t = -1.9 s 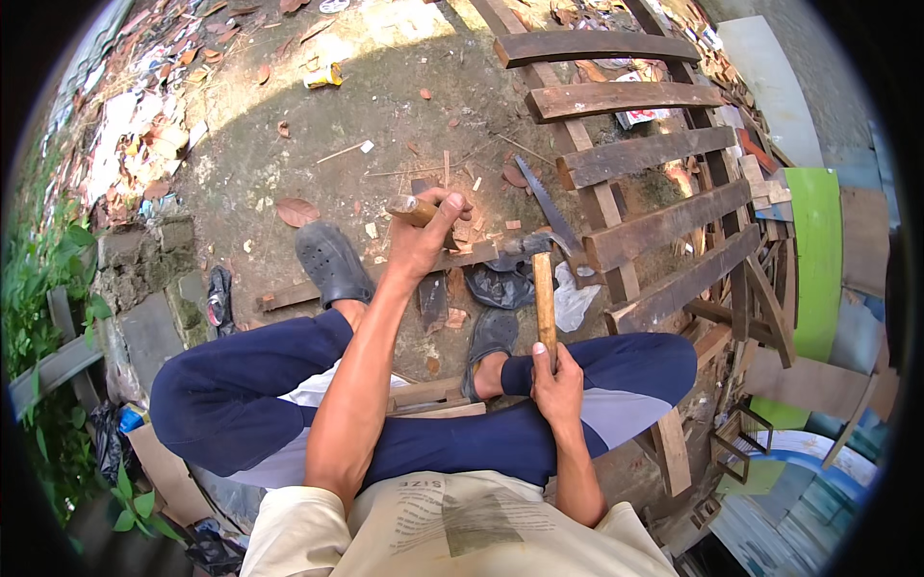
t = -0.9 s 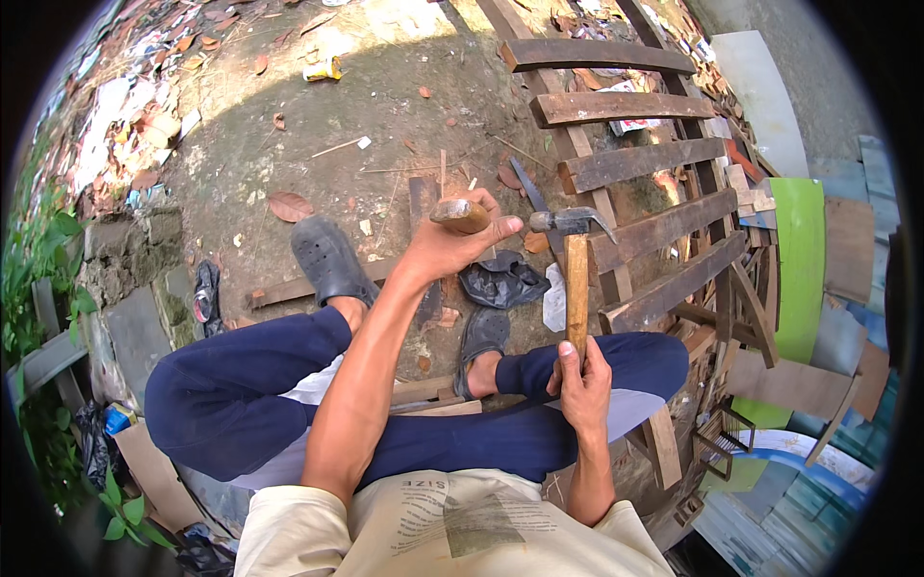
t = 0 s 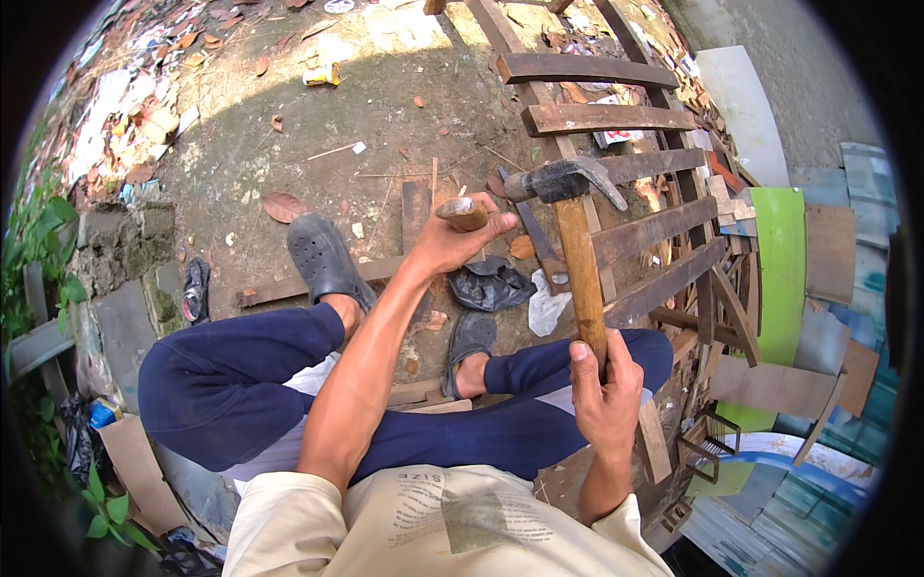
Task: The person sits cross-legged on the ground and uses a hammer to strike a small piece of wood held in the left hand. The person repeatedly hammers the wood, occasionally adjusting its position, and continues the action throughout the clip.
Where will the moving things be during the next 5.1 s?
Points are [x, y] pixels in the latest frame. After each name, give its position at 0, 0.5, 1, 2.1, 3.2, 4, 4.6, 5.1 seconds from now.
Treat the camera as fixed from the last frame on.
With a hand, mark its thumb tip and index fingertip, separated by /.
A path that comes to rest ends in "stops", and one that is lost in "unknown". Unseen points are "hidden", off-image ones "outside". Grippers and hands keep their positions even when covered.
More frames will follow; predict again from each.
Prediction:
claw hammer with wooden handle: [577, 252] [593, 252] [544, 269] [541, 284] [590, 308] [696, 305] [603, 311] [533, 294]
machete with wooden handle: [463, 218] [467, 223] [477, 230] [478, 240] [477, 242] [461, 226] [479, 232] [474, 238]
left hand: [516, 221]/[494, 230] [518, 228]/[498, 235] [528, 228]/[509, 235] [523, 254]/[505, 257] [522, 259]/[492, 260] [504, 241]/[481, 245] [515, 244]/[495, 244] [511, 254]/[491, 252]
right hand: [574, 345]/[580, 342] [578, 349]/[590, 343] [553, 349]/[568, 350] [548, 350]/[564, 355] [551, 371]/[564, 364] [631, 397]/[600, 374] [556, 371]/[557, 367] [531, 345]/[540, 358]

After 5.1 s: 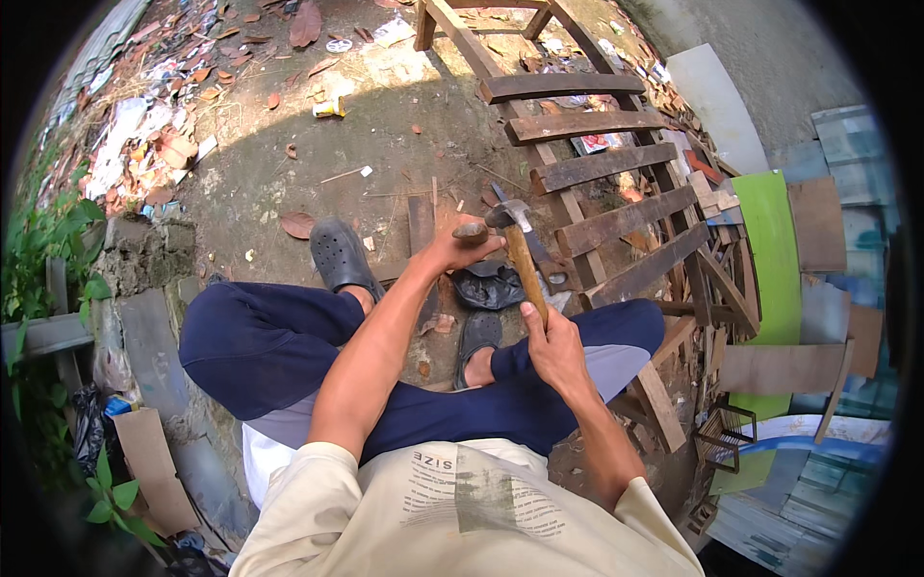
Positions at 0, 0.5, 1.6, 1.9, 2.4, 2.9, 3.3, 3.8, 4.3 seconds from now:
claw hammer with wooden handle: [523, 264] [526, 247] [520, 270] [552, 274] [530, 290] [527, 286] stops
machete with wooden handle: [469, 234] [466, 239] [459, 256] [435, 225] [419, 220] [420, 198] [445, 213] [460, 226] [438, 229]
left hand: [502, 243]/[485, 245] [500, 250]/[482, 250] [491, 261]/[474, 260] [465, 222]/[455, 231] [444, 208]/[433, 216] [438, 174]/[424, 190] [467, 190]/[448, 206] [487, 227]/[452, 229] [454, 219]/[439, 222]
right hand: [526, 305]/[537, 323] [521, 301]/[531, 317] [519, 308]/[529, 325] [539, 318]/[535, 332] [524, 324]/[520, 345] [521, 318]/[520, 341] stops

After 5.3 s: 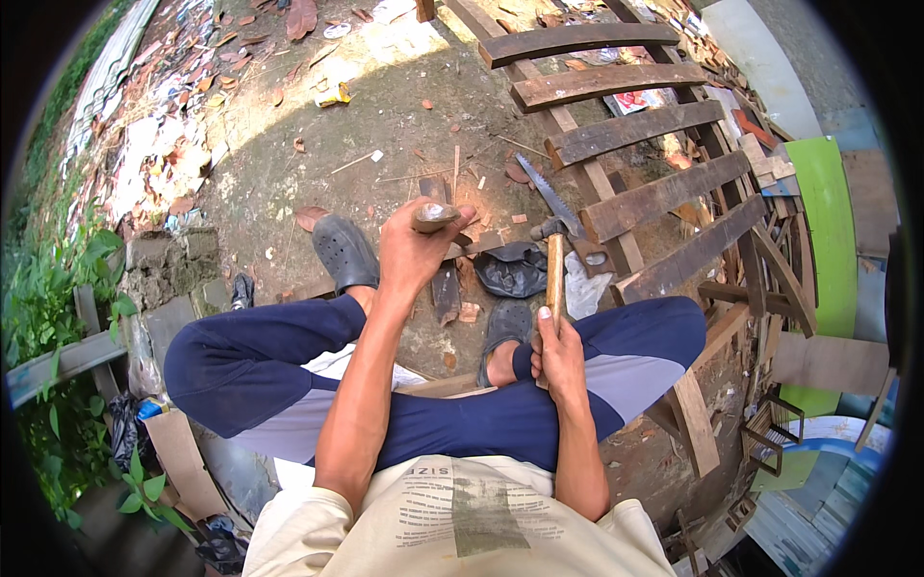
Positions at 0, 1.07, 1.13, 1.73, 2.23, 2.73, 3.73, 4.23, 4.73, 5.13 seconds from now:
claw hammer with wooden handle: [556, 273] [532, 303] [525, 295] [569, 284] [511, 291] [556, 274] [559, 281] [570, 282] [562, 276] [570, 268]
machete with wooden handle: [440, 222] [469, 244] [463, 244] [464, 230] [463, 230] [464, 226] [464, 217] [452, 213] [424, 181] [444, 181]
left hand: [470, 216]/[446, 221] [490, 262]/[476, 242] [485, 261]/[470, 243] [473, 248]/[469, 231] [477, 246]/[472, 230] [477, 239]/[468, 229] [495, 226]/[482, 226] [476, 205]/[460, 217] [426, 145]/[423, 154] [461, 145]/[449, 163]
right hand: [544, 309]/[538, 333] [534, 379]/[551, 378] [528, 367]/[547, 371] [527, 372]/[547, 377] [515, 355]/[534, 361] [534, 364]/[550, 369] [544, 329]/[538, 345] [555, 329]/[553, 338] [554, 315]/[554, 332] [555, 310]/[550, 329]

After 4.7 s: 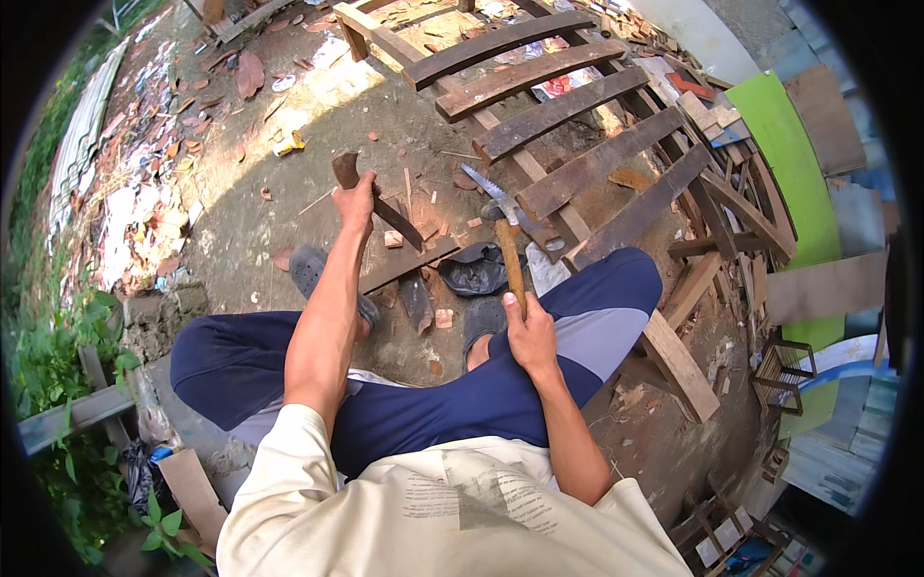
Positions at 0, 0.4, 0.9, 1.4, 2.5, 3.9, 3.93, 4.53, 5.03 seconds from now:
claw hammer with wooden handle: [510, 258] [516, 250] [516, 249] [512, 252] [514, 251] [513, 255] [512, 252] [476, 250] [497, 251]
machete with wooden handle: [377, 203] [387, 196] [391, 198] [371, 217] [390, 220] [394, 222] [395, 220] [416, 233] [427, 232]
left hand: [373, 171]/[371, 179] [394, 162]/[389, 181] [401, 178]/[401, 180] [381, 181]/[381, 202] [406, 187]/[404, 209] [416, 194]/[410, 213] [420, 195]/[413, 215] [459, 235]/[436, 232] [465, 239]/[447, 228]
right hand: [508, 295]/[516, 312] [510, 291]/[512, 311] [511, 290]/[510, 314] [507, 290]/[506, 313] [508, 290]/[508, 315] [507, 295]/[508, 319] [507, 294]/[508, 319] [491, 314]/[512, 324] [488, 342]/[510, 344]

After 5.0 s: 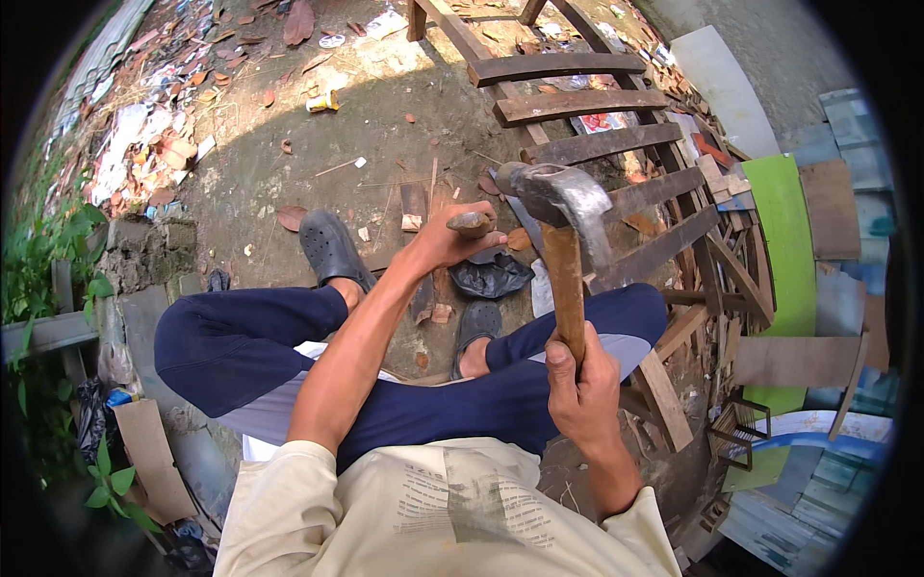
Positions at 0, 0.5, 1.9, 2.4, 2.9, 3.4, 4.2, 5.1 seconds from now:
claw hammer with wooden handle: [562, 260] [528, 270] [509, 246] [559, 235] [553, 213] [506, 246] [614, 203] [496, 254]
machete with wooden handle: [469, 225] [475, 230] [457, 209] [466, 206] [459, 206] [454, 208] [445, 209] [440, 215]
left hand: [506, 241]/[489, 226] [505, 246]/[487, 233] [496, 223]/[479, 217] [499, 222]/[483, 214] [495, 223]/[480, 220] [494, 225]/[479, 219] [488, 227]/[473, 219] [489, 244]/[478, 234]
right hand: [539, 342]/[552, 348] [534, 328]/[546, 334] [518, 308]/[535, 315] [525, 302]/[542, 314] [528, 296]/[540, 307] [514, 293]/[527, 305] [547, 287]/[552, 300] [504, 309]/[522, 323]

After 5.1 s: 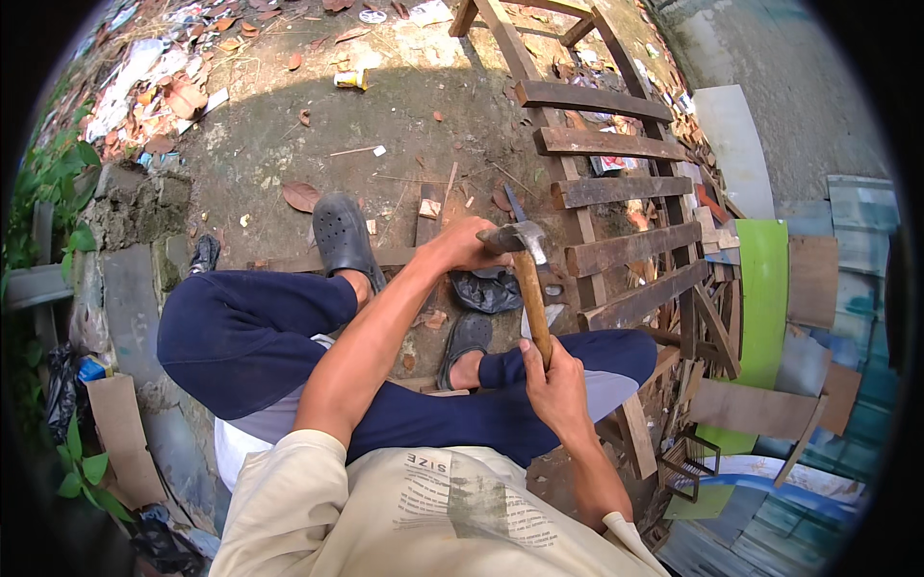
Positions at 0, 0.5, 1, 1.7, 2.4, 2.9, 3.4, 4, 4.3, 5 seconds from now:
claw hammer with wooden handle: [530, 288] [641, 268] [578, 298] [540, 294] [501, 280] [554, 268] [524, 323] [487, 292] [490, 295] [524, 408]
machete with wooden handle: [488, 242] [488, 243] [491, 245] [490, 248] [469, 249] [458, 240] [478, 246] stops
left hand: [508, 267]/[498, 255] [509, 262]/[507, 248] [509, 264]/[502, 255] [502, 263]/[502, 251] [483, 265]/[490, 254] [423, 234]/[412, 234] [439, 295]/[451, 284] [492, 322]/[523, 308] [522, 304]/[521, 317] [518, 356]/[504, 351]
right hand: [530, 342]/[542, 356] [574, 336]/[569, 349] [551, 345]/[553, 348] [526, 337]/[537, 347] [515, 323]/[521, 337] [547, 307]/[552, 324] [524, 345]/[527, 342] [500, 316]/[500, 312] [503, 322]/[502, 320] [507, 410]/[515, 407]

